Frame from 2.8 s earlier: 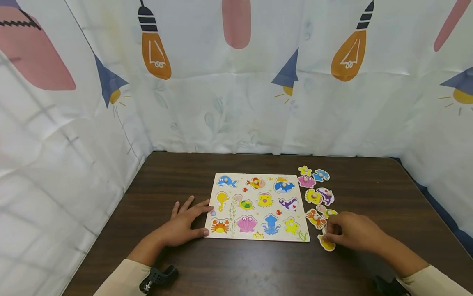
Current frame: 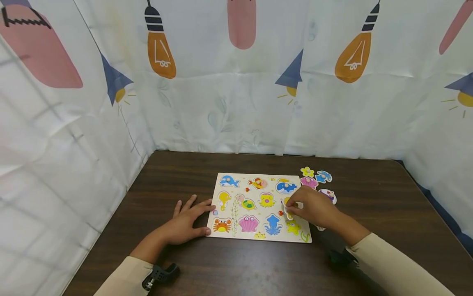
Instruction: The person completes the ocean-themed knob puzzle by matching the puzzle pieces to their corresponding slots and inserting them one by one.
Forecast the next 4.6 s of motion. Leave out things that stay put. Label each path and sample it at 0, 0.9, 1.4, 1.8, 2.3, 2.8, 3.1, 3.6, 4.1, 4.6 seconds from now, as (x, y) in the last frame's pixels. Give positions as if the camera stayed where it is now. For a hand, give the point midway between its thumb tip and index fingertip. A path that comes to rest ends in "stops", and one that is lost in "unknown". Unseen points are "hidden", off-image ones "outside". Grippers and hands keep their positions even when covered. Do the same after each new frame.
yellow seahorse puzzle piece: (287, 210) (269, 203) (261, 201) (256, 201) (247, 201) (242, 201) (238, 201) (232, 201) (225, 203) (223, 203)
right hand: (281, 213) (261, 205) (252, 204) (246, 204) (237, 203) (231, 202) (227, 202) (220, 202) (214, 204) (211, 205)

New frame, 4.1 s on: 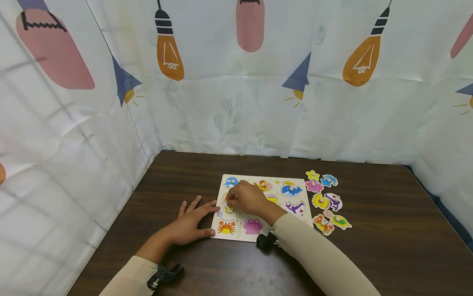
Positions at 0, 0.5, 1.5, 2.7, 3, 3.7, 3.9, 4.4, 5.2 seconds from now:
right hand: (219, 205) (216, 206) (230, 210) (274, 215) (287, 215) (309, 217) (316, 217) (326, 222) (331, 225)

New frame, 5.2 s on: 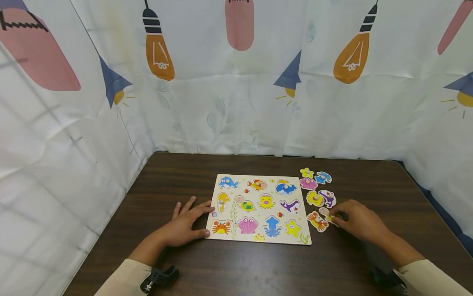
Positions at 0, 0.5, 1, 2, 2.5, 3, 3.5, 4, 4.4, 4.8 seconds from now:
green and yellow turtle puzzle piece: (330, 217) (322, 213) (301, 211) (273, 207) (264, 204) (255, 204) (247, 204) stops
right hand: (326, 222) (318, 217) (294, 214) (266, 209) (257, 208) (248, 207) (240, 208) (236, 208) (239, 209) (251, 211)

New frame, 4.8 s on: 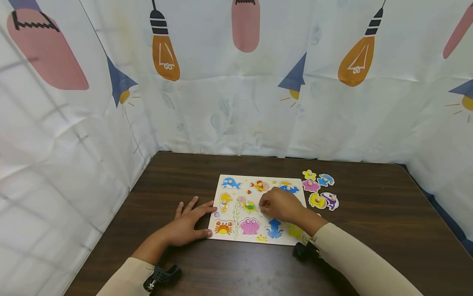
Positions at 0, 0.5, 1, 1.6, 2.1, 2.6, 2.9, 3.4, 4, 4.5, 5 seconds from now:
round yellow octopus puzzle piece: (318, 201) (318, 201) (318, 201) (318, 201) (316, 200) (315, 202) (315, 202) (312, 197) (296, 198) (286, 200) (278, 201)
right hand: (253, 212) (271, 213) (290, 209) (307, 203) (311, 204) (311, 205) (310, 206) (306, 201) (290, 202) (278, 203) (271, 204)

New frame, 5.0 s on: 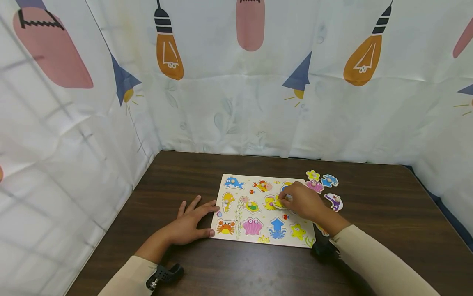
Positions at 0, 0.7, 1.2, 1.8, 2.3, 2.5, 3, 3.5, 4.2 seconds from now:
round yellow octopus puzzle piece: (281, 201) (272, 203) stops
right hand: (273, 205) (265, 206) (262, 206) (265, 207) (282, 208) (290, 207) (310, 206) (325, 204) (332, 205)

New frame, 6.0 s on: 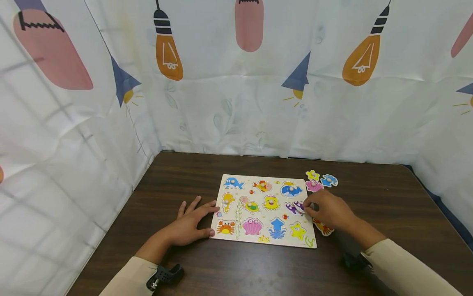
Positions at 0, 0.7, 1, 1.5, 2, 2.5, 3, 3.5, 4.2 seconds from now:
orange crab puzzle piece: (323, 227) (323, 227) (323, 227) (323, 227) (323, 227) (323, 226) (325, 224) (321, 219) (304, 218)
right hand: (299, 213) (290, 214) (289, 216) (296, 217) (307, 221) (314, 225) (321, 229) (317, 225) (298, 224)

